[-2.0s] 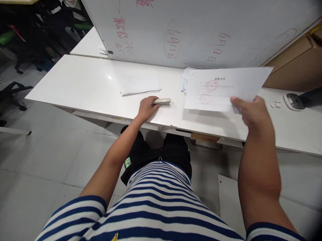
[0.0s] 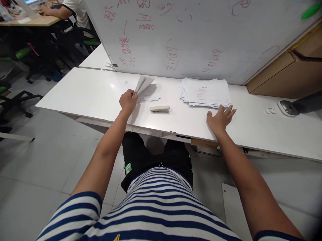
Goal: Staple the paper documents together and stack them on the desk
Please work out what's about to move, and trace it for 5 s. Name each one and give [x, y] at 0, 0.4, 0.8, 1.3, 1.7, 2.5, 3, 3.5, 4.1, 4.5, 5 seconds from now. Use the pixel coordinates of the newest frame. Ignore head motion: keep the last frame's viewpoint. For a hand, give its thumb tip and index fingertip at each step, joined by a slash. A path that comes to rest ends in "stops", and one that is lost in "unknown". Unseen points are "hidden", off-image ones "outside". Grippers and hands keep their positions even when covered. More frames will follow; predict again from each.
white printed paper document: [143, 85] [127, 76] [128, 61] [130, 18] [161, 90] [180, 133] [176, 130] [180, 136] [174, 140] [184, 130] [179, 117]
left hand: [135, 94]/[135, 95] [123, 85]/[122, 87] unknown
right hand: [209, 114]/[220, 106] [209, 114]/[219, 106] [208, 112]/[218, 104] [183, 110]/[192, 93] [192, 120]/[190, 116] [186, 147]/[185, 147] [192, 144]/[186, 145] [199, 141]/[189, 136] [189, 146]/[187, 142] [192, 133]/[192, 130] [184, 125]/[184, 122]

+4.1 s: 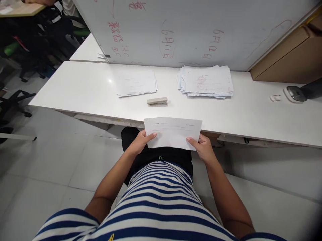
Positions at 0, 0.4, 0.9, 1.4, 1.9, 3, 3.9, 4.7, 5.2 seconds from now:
white printed paper document: [172, 133] [182, 122] [176, 109] [190, 119] [186, 129] [180, 128] stops
left hand: [156, 133]/[158, 129] [160, 126]/[163, 117] [162, 113]/[162, 110] [165, 108]/[167, 104] [162, 101]/[160, 107] [169, 99]/[165, 91] [169, 100]/[166, 92] stops
right hand: [188, 138]/[186, 134] [191, 125]/[190, 121] [182, 117]/[183, 114] [196, 129]/[199, 127] [193, 136]/[192, 133] [187, 135]/[186, 131] stops

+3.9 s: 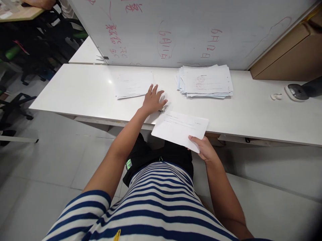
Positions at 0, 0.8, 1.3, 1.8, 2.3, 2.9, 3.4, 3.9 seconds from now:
white printed paper document: [181, 129] [180, 129] [180, 130] [190, 131] [192, 131] [194, 124] [206, 83] [209, 82]
left hand: [167, 101]/[165, 93] [166, 101]/[164, 93] [168, 102]/[164, 94] [158, 99]/[157, 94] [154, 111]/[152, 101] stops
right hand: [188, 136]/[187, 132] [187, 136]/[187, 133] [187, 136]/[186, 133] [200, 137]/[200, 129] [202, 138]/[204, 127] [204, 129]/[206, 121] [222, 85]/[222, 81] [223, 94]/[241, 81]

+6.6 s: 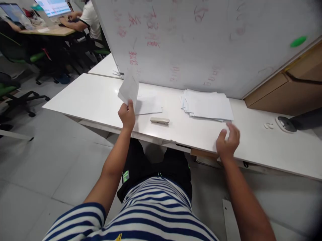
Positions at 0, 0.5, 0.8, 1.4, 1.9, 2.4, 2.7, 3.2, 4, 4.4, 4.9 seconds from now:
white printed paper document: [129, 88] [179, 144] [182, 146] [179, 144] [173, 141] [179, 148] [177, 148] [186, 144] [186, 142] stops
left hand: [131, 102]/[133, 110] [184, 158]/[178, 157] [183, 149]/[174, 151] [168, 142]/[167, 139] [153, 127]/[151, 127] [179, 165]/[179, 150] [165, 134]/[165, 130] [168, 109]/[168, 108] [169, 112]/[169, 110] [170, 113]/[170, 112] [169, 114]/[170, 112]
right hand: [224, 131]/[225, 124] [204, 152]/[188, 145] [201, 151]/[190, 149] [188, 157]/[185, 160] [190, 155]/[185, 159] [201, 152]/[186, 148] [190, 155]/[187, 152] [199, 153]/[197, 150] [198, 149]/[196, 148] stops

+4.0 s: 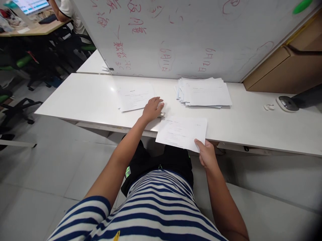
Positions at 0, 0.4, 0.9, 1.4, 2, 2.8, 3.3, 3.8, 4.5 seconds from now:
white printed paper document: [182, 133] [181, 131] [182, 132] [182, 133] [189, 137] [188, 137] [187, 135] [211, 98] [210, 92]
left hand: [163, 103]/[163, 101] [164, 105]/[164, 104] [163, 106]/[164, 104] [163, 107]/[165, 105] [151, 103]/[152, 104] [152, 109]/[154, 110] stops
right hand: [195, 139]/[193, 138] [193, 137]/[192, 135] [194, 138]/[193, 137] [194, 138]/[193, 136] [204, 143]/[203, 139] [201, 142]/[201, 139] [200, 139]/[200, 137] [223, 105]/[223, 103] [215, 105]/[230, 97]

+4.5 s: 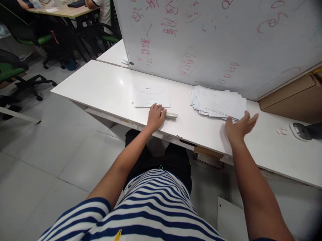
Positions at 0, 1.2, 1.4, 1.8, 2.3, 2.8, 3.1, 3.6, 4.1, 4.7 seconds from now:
white printed paper document: [152, 95] [153, 94] [152, 97] [147, 87] [183, 115] [194, 138] [193, 135] [191, 139] [188, 140] [191, 144]
left hand: [165, 109]/[166, 111] [150, 108]/[148, 104] [151, 108]/[147, 104] [139, 102]/[141, 105] [175, 137]/[179, 136] [184, 146]/[180, 143] [176, 127]/[171, 130] [179, 147]/[177, 140] [171, 131]/[170, 134] [180, 148]/[182, 139]
right hand: [228, 118]/[245, 112] [217, 129]/[222, 125] [218, 129]/[223, 125] [217, 129]/[222, 125] [220, 146]/[203, 140] [210, 151]/[201, 150] [206, 152]/[201, 152] [197, 154]/[195, 155] [198, 152]/[195, 159] [211, 148]/[194, 144]

